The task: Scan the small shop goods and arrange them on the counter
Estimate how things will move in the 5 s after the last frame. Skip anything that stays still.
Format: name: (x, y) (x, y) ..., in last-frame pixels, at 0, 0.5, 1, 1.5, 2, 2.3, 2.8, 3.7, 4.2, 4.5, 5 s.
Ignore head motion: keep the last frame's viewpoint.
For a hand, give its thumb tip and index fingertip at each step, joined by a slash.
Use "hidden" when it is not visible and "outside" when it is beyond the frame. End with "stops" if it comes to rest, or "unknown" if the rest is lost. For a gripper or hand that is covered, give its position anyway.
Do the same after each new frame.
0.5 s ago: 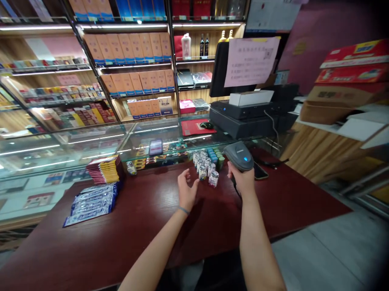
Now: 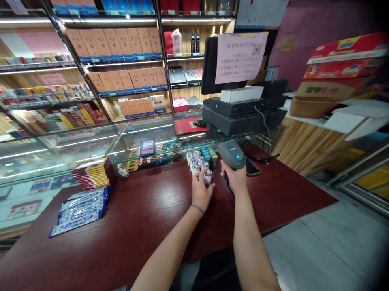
grey handheld barcode scanner: (232, 154) (226, 156) (183, 181) (175, 193) (177, 189) (178, 187) (179, 188) (183, 179) (211, 161) (226, 155) (230, 154)
small candy bottle with pink label: (207, 176) (183, 169) (139, 177) (139, 176) (129, 175) (131, 170) stops
left hand: (212, 184)/(206, 169) (186, 174)/(175, 161) (135, 177)/(138, 171) (134, 177)/(136, 170) (133, 179)/(126, 175) (135, 174)/(129, 172) (136, 170)/(130, 168) (134, 171)/(123, 166) (168, 170)/(161, 163) (197, 174)/(190, 163) (198, 174)/(196, 165)
right hand: (220, 160)/(224, 166) (213, 162)/(218, 167) (183, 189)/(182, 173) (181, 200)/(175, 191) (180, 196)/(176, 186) (181, 195)/(177, 186) (182, 195)/(177, 185) (183, 187)/(182, 177) (202, 168)/(207, 160) (216, 160)/(220, 165) (219, 160)/(223, 166)

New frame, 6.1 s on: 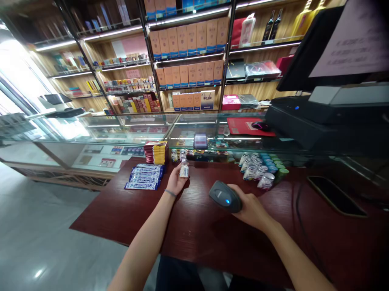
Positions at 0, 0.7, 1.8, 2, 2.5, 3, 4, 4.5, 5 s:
grey handheld barcode scanner: (226, 197) (228, 197) (232, 194) (232, 194) (236, 190) (284, 175) (337, 177) hidden hidden
small candy bottle with yellow label: (184, 169) (180, 165) (173, 159) stops
small candy bottle with pink label: (266, 181) (266, 181) (266, 181) (266, 181) (266, 181) (267, 181) (268, 180) (225, 169) (189, 166)
left hand: (182, 166)/(184, 162) (178, 163)/(174, 157) (177, 162)/(172, 155) (177, 162)/(170, 155) (175, 161)/(168, 154) (206, 163)/(198, 154) (271, 188)/(273, 176) (228, 173)/(219, 160) (187, 165)/(185, 159)
right hand: (231, 206)/(225, 189) (233, 206)/(227, 193) (236, 203)/(231, 192) (235, 202)/(231, 191) (237, 199)/(233, 187) (270, 178)/(276, 174) (312, 177)/(316, 185) unknown

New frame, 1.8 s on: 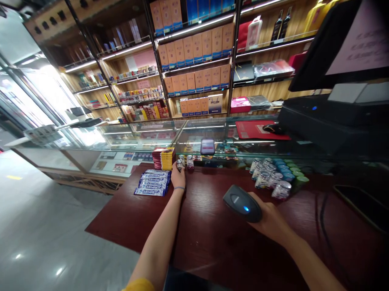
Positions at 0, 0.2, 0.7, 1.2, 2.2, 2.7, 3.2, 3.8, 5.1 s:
grey handheld barcode scanner: (243, 204) (243, 203) (246, 200) (302, 184) (370, 189) hidden hidden (238, 204) (259, 187)
small candy bottle with pink label: (281, 190) (281, 190) (281, 190) (282, 190) (283, 190) (233, 177) (196, 172) (191, 171) (190, 165)
left hand: (185, 168)/(179, 161) (184, 168)/(178, 161) (183, 167)/(175, 160) (213, 170)/(205, 160) (288, 198)/(290, 185) (237, 181)/(227, 167) (194, 171)/(192, 166) (189, 171)/(188, 165) (193, 169)/(188, 161)
right hand: (247, 214)/(241, 201) (246, 213)/(241, 201) (248, 210)/(243, 196) (285, 188)/(292, 183) (337, 189)/(344, 197) unknown

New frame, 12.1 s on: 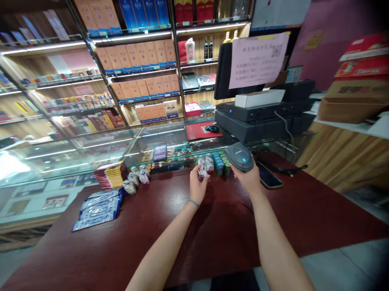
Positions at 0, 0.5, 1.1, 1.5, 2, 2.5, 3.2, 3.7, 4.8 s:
grey handheld barcode scanner: (240, 157) (195, 183) (183, 203) (186, 199) (186, 198) (185, 198) (186, 197) (193, 183) (232, 158)
small candy bottle with pink label: (202, 171) (151, 184) (144, 182) (132, 183) (141, 184) (142, 184) (142, 181) (141, 185) (141, 185)
left hand: (207, 176)/(200, 166) (145, 183)/(148, 177) (137, 182)/(141, 177) (137, 185)/(128, 179) (143, 188)/(138, 180) (144, 188)/(139, 179) (143, 186)/(136, 176) (145, 186)/(138, 179) (204, 171)/(200, 162)
right hand: (229, 165)/(236, 159) (197, 190)/(196, 174) (191, 209)/(182, 202) (192, 205)/(184, 193) (193, 204)/(184, 192) (193, 204)/(183, 193) (193, 204)/(184, 192) (196, 191)/(194, 177) (226, 166)/(232, 158)

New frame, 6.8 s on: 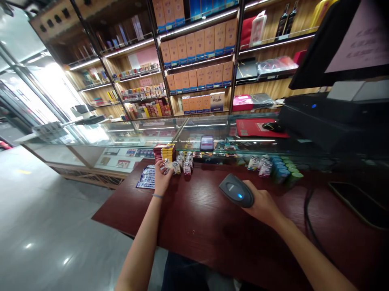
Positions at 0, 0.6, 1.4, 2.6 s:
grey handheld barcode scanner: (236, 191) (240, 188) (243, 184) hidden
small candy bottle with yellow label: (165, 167) (172, 174) (172, 173) (176, 174)
left hand: (174, 169)/(165, 161) (176, 178)/(173, 169) (179, 176)/(170, 165) (268, 174)/(270, 162)
right hand: (242, 201)/(236, 186) (242, 196)/(241, 183) (244, 193)/(245, 180) unknown

